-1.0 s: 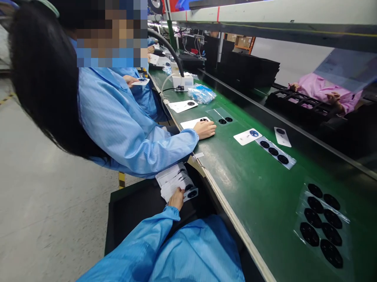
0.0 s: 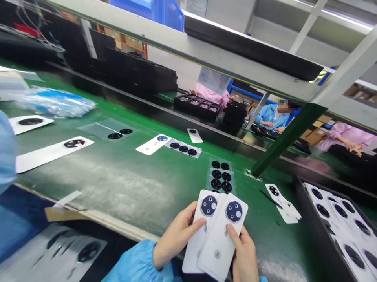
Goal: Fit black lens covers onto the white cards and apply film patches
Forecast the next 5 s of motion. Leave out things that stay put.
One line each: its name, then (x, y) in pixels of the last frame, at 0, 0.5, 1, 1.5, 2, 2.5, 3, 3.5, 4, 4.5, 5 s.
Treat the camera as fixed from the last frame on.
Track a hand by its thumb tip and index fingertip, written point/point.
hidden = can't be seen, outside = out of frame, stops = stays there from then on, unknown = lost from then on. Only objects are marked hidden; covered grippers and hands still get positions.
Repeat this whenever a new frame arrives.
white card with dark camera ring: (199, 232) (187, 232) (185, 230) (183, 222) stops
white card with dark camera ring: hidden (204, 243) (203, 245) (210, 242) (210, 242) (208, 235) (209, 231) stops
white card with dark camera ring: hidden (214, 246) (210, 247) (236, 244) (236, 238) stops
white card with dark camera ring: (223, 236) (231, 242) (224, 244) (259, 245) (250, 235) (258, 245) (261, 248) (259, 251) stops
left hand: (207, 218)/(209, 205) (184, 216)/(190, 196) (198, 243)/(206, 219) (213, 183)/(215, 173) (212, 186)/(217, 173) (198, 265)/(213, 258) (235, 242)/(233, 235) (235, 238)/(240, 234) (226, 237)/(229, 233) (209, 213)/(209, 215) (210, 212)/(212, 213)
right hand: (230, 224)/(227, 218) (229, 226)/(229, 221) (226, 226)/(225, 223) (258, 230)/(255, 224) (247, 222)/(248, 216) (258, 227)/(256, 222) (267, 228)/(259, 223) (265, 226)/(255, 218) (246, 220)/(237, 214) (241, 218)/(235, 214) (248, 238)/(242, 230)

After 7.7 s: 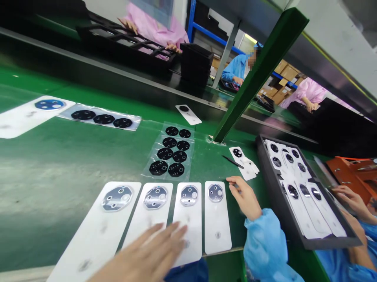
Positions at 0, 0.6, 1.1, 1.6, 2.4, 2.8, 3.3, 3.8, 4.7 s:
left hand: (164, 267)/(187, 243) (206, 251)/(216, 238) stops
right hand: (233, 185)/(228, 181) (224, 182)/(222, 187) stops

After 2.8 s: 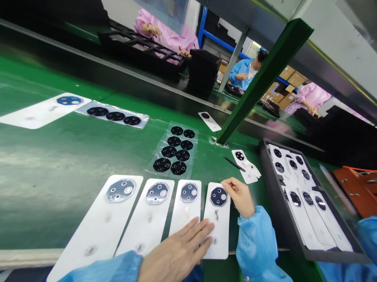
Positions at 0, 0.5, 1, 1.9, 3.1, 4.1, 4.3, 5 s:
white card with dark camera ring: (186, 215) (186, 215) (186, 215) (186, 215) (186, 215) (186, 215) (186, 215) (183, 223)
white card with dark camera ring: (217, 221) (217, 221) (217, 221) (217, 221) (217, 221) (181, 237) (143, 221) (82, 220)
left hand: (204, 252)/(213, 240) (202, 249)/(213, 240) (205, 251)/(210, 240) (203, 250)/(212, 240) (196, 246)/(213, 240) (178, 237)/(185, 219) (139, 209)/(140, 195) (87, 207)/(83, 193)
right hand: (223, 183)/(222, 188) (224, 183)/(222, 185) (222, 185)/(223, 186) (222, 184)/(221, 186) (222, 183)/(221, 185) (222, 195)/(219, 187) (207, 187)/(204, 179) (193, 210)/(193, 187)

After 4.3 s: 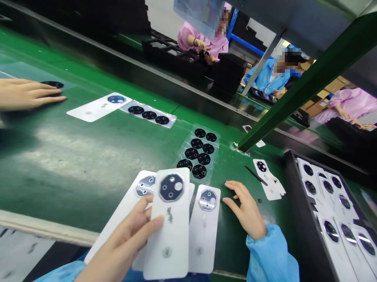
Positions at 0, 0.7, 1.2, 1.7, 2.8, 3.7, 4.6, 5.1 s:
white card with dark camera ring: (204, 229) (199, 230) (192, 230) (189, 231) (189, 232) (188, 235) (230, 234) (229, 235)
white card with dark camera ring: (168, 223) (120, 212) (123, 226) (114, 231) (110, 234) (127, 234) (198, 229) (200, 228)
left hand: (167, 211)/(166, 194) (126, 202)/(122, 185) (124, 213)/(134, 197) (113, 218)/(127, 198) (110, 220)/(130, 196) (128, 219)/(141, 194) outside/(202, 254) (176, 266)/(202, 255)
right hand: (228, 197)/(226, 187) (212, 218)/(214, 193) (212, 213)/(209, 193) (211, 213)/(208, 190) (211, 214)/(208, 190) (211, 212)/(209, 190) (242, 212)/(244, 199) (240, 215)/(240, 202)

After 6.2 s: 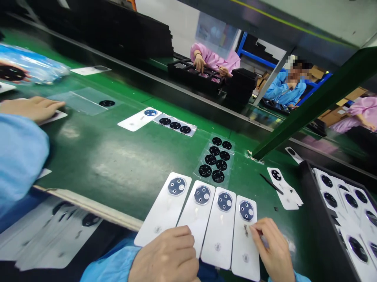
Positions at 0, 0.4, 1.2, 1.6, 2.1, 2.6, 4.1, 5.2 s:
left hand: outside (171, 193)/(176, 193) (169, 188)/(178, 189) (214, 244)/(226, 253) (229, 262)/(239, 271) (224, 265)/(229, 264) outside outside
right hand: (253, 230)/(252, 236) (236, 228)/(233, 227) (232, 203)/(234, 215) (234, 242)/(223, 252) (236, 262)/(232, 266) unknown

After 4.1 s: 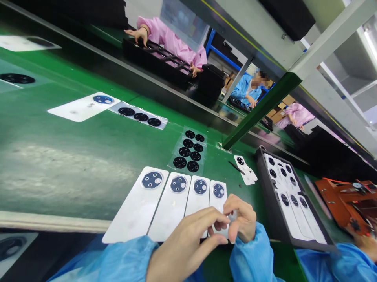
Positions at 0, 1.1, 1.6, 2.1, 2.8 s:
left hand: (222, 235)/(231, 235) (231, 242)/(227, 242) unknown
right hand: (230, 242)/(225, 217) (227, 244)/(220, 223) (255, 182)/(251, 183) (238, 186)/(240, 187) (234, 189)/(232, 189)

